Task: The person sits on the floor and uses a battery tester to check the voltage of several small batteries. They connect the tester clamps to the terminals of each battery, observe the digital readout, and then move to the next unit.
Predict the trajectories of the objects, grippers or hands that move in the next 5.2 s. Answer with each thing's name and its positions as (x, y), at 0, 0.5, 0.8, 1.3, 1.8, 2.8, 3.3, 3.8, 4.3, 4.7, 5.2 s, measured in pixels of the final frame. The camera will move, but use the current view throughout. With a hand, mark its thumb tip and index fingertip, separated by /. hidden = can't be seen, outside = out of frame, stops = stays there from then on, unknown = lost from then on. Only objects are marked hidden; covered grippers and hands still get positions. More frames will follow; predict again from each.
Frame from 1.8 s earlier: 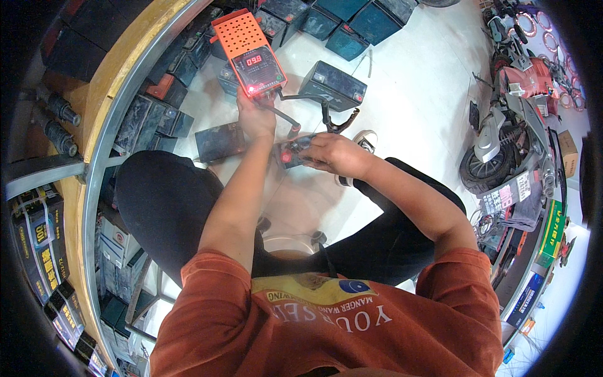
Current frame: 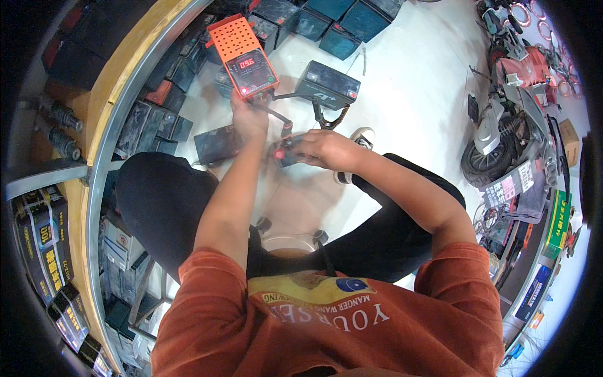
red tester clamp: (282, 149) (282, 149) (282, 149) (280, 146) (281, 131) (245, 188) (245, 187) (242, 182) (234, 183) (245, 181) (256, 181)
black tester clamp with probe: (327, 123) (327, 122) (327, 123) (326, 120) (350, 112) (312, 169) (293, 173) (274, 178) (267, 176) (274, 171) (283, 165)
small blue-black battery: (291, 152) (291, 152) (291, 152) (291, 152) (291, 152) (291, 152) (291, 152) (292, 148) (308, 143) (366, 131) (411, 128)
left hand: (267, 98)/(236, 88) (265, 100)/(234, 89) (266, 100)/(235, 89) (254, 109)/(233, 97) (272, 123)/(267, 130) (292, 149)/(289, 154) (286, 149)/(284, 151) (272, 144)/(268, 147) (259, 143)/(259, 141) (266, 143)/(265, 142) (269, 140)/(267, 139)
right hand: (305, 163)/(298, 152) (305, 162)/(299, 153) (306, 163)/(299, 153) (300, 159)/(301, 151) (302, 140)/(300, 134) (265, 202)/(258, 191) (278, 188)/(272, 178) (318, 157)/(306, 128) (332, 152)/(323, 131) (386, 146)/(388, 127) (354, 105)/(363, 82)

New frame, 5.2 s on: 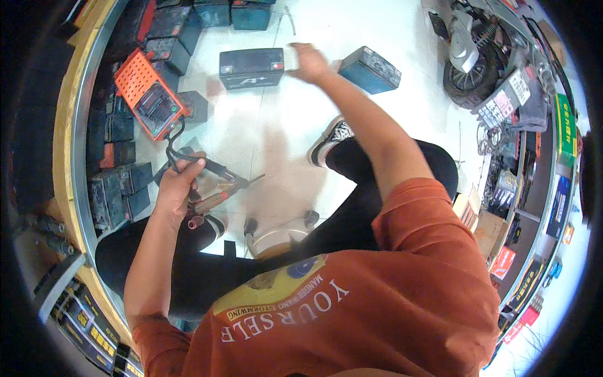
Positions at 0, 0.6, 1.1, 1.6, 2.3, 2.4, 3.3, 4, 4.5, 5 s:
red tester clamp: (209, 204) (210, 204) (209, 202) (214, 193) (214, 187) (213, 187) (215, 183) (227, 187) (210, 176) (215, 170)
black tester clamp with probe: (229, 176) (228, 175) (230, 175) (234, 163) (230, 155) (231, 154) (236, 137) (231, 149) (264, 115) (264, 96)
small dark battery with white logo: (252, 68) (251, 72) (271, 95) (272, 105) (262, 141) (263, 140) (232, 182) stops
left hand: (204, 161)/(205, 158) (207, 162)/(208, 158) (209, 156)/(211, 154) (207, 146)/(209, 145) (206, 139)/(206, 139) (205, 138)/(205, 139) (207, 126)/(206, 130) (209, 138)/(207, 141) (178, 125)/(184, 126) (182, 127)/(191, 125)
right hand: (292, 73)/(294, 45) (275, 82)/(279, 61) (260, 116)/(287, 110) (276, 95)/(290, 72) (284, 121)/(277, 112) (283, 119)/(276, 109) (236, 183)/(225, 168) (244, 181)/(233, 166) (257, 128)/(260, 115) (258, 104)/(265, 92)

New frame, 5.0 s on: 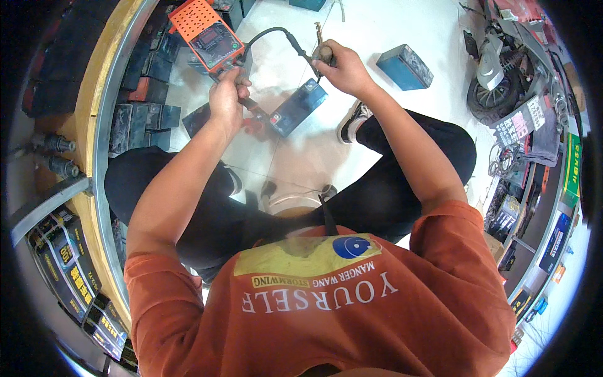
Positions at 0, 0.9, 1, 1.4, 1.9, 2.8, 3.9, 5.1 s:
red tester clamp: (256, 117) (260, 116) (260, 117) (262, 116) (266, 115) (276, 108) stops
black tester clamp with probe: (320, 58) (321, 60) (321, 60) (319, 62) (314, 66) (308, 73) stops
left hand: (235, 68)/(243, 70) (245, 69)/(250, 72) (245, 69)/(251, 72) (247, 68)/(254, 71) (247, 66)/(256, 71) (251, 55)/(262, 62) (252, 97)/(243, 92) (239, 70)/(204, 60)
right hand: (314, 63)/(321, 55) (315, 66)/(320, 59) (315, 66)/(320, 59) (314, 69)/(318, 61) (309, 77)/(313, 68) (298, 100)/(290, 88) (300, 111)/(301, 99) (300, 114)/(302, 100)

